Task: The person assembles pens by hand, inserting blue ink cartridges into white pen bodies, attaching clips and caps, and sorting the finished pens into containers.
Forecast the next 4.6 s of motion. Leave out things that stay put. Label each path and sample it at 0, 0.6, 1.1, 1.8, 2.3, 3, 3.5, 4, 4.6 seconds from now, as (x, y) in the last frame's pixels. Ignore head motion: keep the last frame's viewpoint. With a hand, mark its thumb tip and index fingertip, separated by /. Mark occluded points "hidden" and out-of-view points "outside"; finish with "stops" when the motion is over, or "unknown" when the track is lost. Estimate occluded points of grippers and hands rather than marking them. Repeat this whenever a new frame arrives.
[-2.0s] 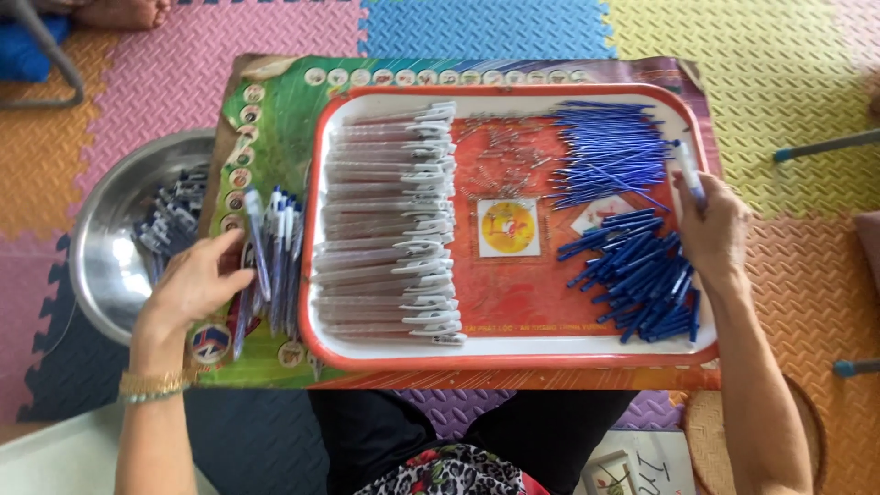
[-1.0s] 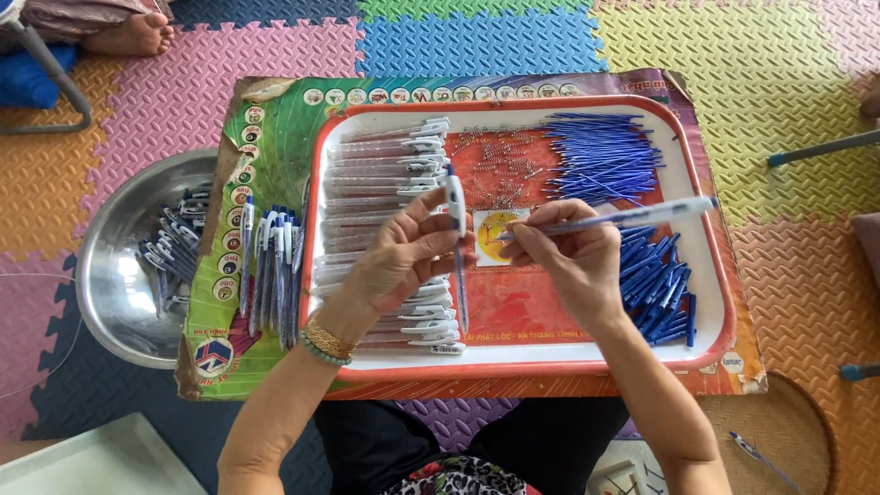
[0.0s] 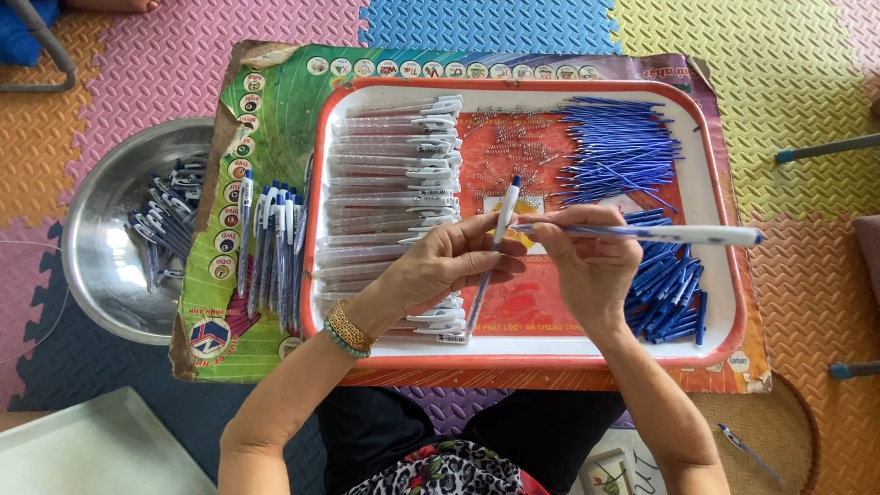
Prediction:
blue and white click pen: (639, 232) (621, 246) (562, 323) (605, 162) (701, 199) (684, 123) (721, 114) (718, 143) (725, 152)
clear pen with white clip: (494, 254) (499, 258) (498, 257) (498, 316) (478, 306) (452, 202) (474, 169) (400, 142) hidden
blue pen plunger: (516, 182) (520, 188) (517, 187) (552, 232) hidden hidden hidden hidden hidden
thin blue ink refill: hidden hidden hidden hidden (541, 228) (568, 184) hidden hidden hidden
left hand: (499, 258)/(519, 216) (504, 261)/(527, 220) (505, 255)/(514, 215) (513, 317)/(537, 250) (497, 303)/(527, 242) (453, 212)/(471, 205) (484, 175)/(483, 162) (402, 159)/(421, 142) (247, 236)/(233, 227)
right hand: (537, 225)/(557, 219) (524, 238)/(542, 231) (505, 256)/(511, 262) (577, 191)/(566, 216) (680, 211)/(677, 221) (632, 148)/(621, 153) (661, 139)/(653, 145) (694, 159)/(693, 144) (695, 164)/(688, 157)

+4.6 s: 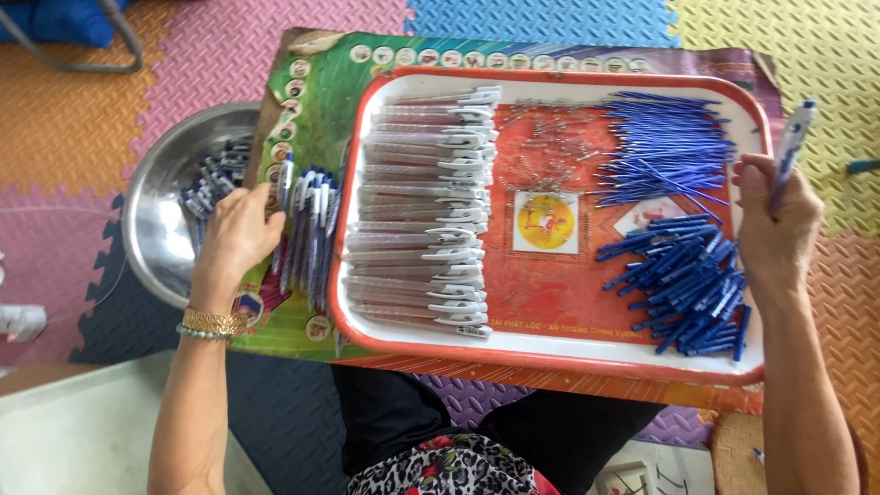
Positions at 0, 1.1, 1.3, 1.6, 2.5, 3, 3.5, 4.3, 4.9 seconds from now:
blue and white click pen: (788, 157) (680, 232) (666, 241) (657, 241) (653, 240) (627, 296) (604, 321) (703, 333) outside
clear pen with white clip: (280, 209) (530, 242) (528, 246) (528, 246) (531, 251) (530, 252) (528, 259) (515, 232) (198, 210)
blue pen plunger: (289, 157) (550, 168) (547, 176) (542, 178) (543, 181) (544, 181) (547, 187) (530, 172) (197, 170)
left hand: (284, 217)/(272, 208) (533, 251)/(556, 207) (532, 252)/(557, 216) (534, 252)/(555, 215) (534, 255)/(557, 219) (538, 256)/(551, 218) (541, 256)/(551, 221) (509, 253)/(524, 227) (201, 222)/(207, 216)
right hand: (752, 169)/(745, 161) (585, 220)/(601, 216) (572, 225)/(589, 222) (559, 227)/(579, 225) (564, 230)/(582, 230) (549, 245)/(557, 251) (541, 263)/(546, 269) (657, 265)/(641, 276) (844, 274)/(830, 259)

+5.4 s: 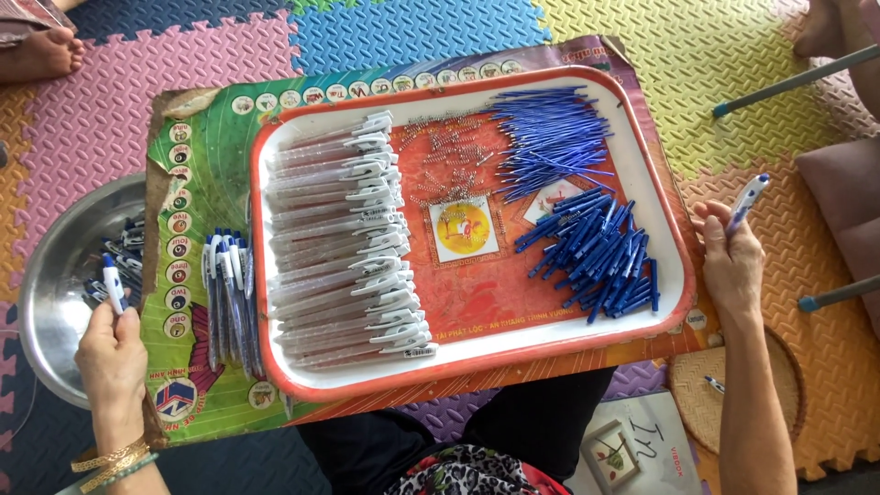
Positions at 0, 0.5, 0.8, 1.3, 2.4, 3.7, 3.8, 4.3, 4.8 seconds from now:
blue and white click pen: (743, 209) (766, 199) (541, 248) (579, 199) (609, 186) (592, 146) (590, 147) (618, 134) (578, 170)
clear pen with white clip: (118, 302) (228, 291) (451, 290) (458, 278) (444, 221) (335, 143) hidden hidden hidden
blue pen plunger: (107, 260) (326, 259) (506, 258) (509, 245) hidden hidden hidden hidden hidden
left hand: (126, 312)/(128, 297) (253, 301)/(257, 253) (457, 302)/(481, 271) (464, 289)/(484, 250) (444, 218)/(458, 216) (331, 152)/(344, 135) (349, 148)/(364, 132) (455, 188)/(464, 179) (207, 250)/(192, 221)
right hand: (708, 218)/(698, 206) (690, 208)/(681, 208) (497, 268)/(474, 248) (524, 227)/(504, 233) (567, 188)/(545, 180) (552, 178)/(544, 167) (548, 180)/(541, 169) (587, 156)/(583, 147) (592, 172)/(580, 164)

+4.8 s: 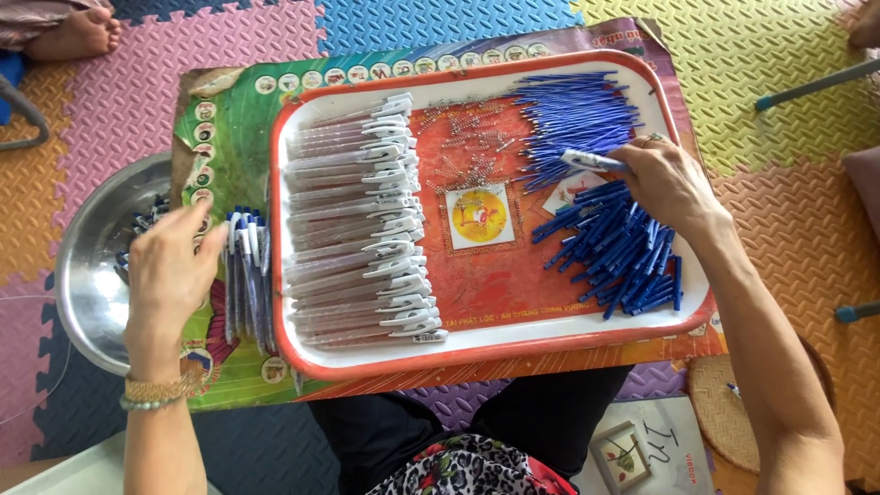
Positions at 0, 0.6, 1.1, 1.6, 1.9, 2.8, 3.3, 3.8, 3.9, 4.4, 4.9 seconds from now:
blue and white click pen: (605, 164) (612, 186) (657, 214) (564, 241) (552, 245) (560, 255) (515, 331) (533, 196) (515, 187) (668, 150) (568, 188)
clear pen with white clip: (230, 272) (229, 277) (199, 251) (429, 272) (439, 273) (446, 275) (448, 277) (450, 309) (452, 321) (434, 333) (434, 329)
blue pen plunger: hidden (228, 217) (174, 195) (433, 197) (445, 201) (454, 206) (455, 202) (485, 237) (488, 247) hidden hidden
left hand: (228, 231)/(214, 202) (236, 270)/(220, 249) (223, 261)/(220, 238) (436, 278)/(445, 237) (450, 283)/(458, 237) (458, 282)/(465, 239) (465, 277)/(468, 241) (466, 312)/(482, 262) (466, 327)/(483, 261) (452, 324)/(478, 254) (453, 318)/(471, 245)
right hand: (620, 167)/(607, 157) (620, 188)/(598, 169) (609, 202)/(576, 223) (478, 251)/(486, 245) (464, 252)/(474, 245) (462, 252)/(478, 249) (459, 272)/(462, 276) (482, 230)/(471, 236) (486, 227)/(484, 244) (654, 184)/(669, 218) (585, 206)/(595, 192)

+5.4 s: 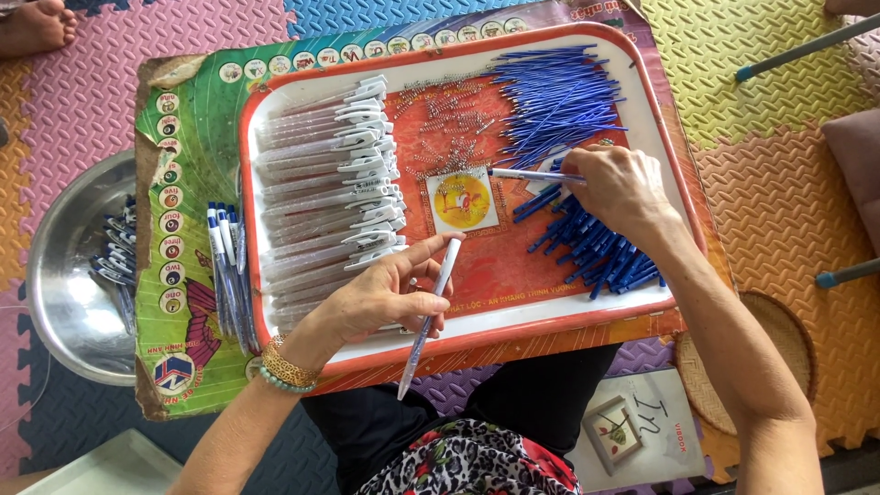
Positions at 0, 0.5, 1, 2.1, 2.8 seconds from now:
blue and white click pen: (546, 175) (556, 174) (547, 179) (464, 116) (516, 101)
clear pen with white clip: (428, 319) (427, 318) (431, 319) (383, 126) (435, 163)
left hand: (445, 308)/(458, 234) (444, 307)/(455, 235) (448, 308)/(459, 236) (427, 143)/(436, 142) (462, 164)/(445, 168)
right hand: (573, 189)/(568, 172) (586, 182)/(584, 172) (586, 185)/(574, 169) (468, 148)/(453, 148) (521, 148)/(520, 142)

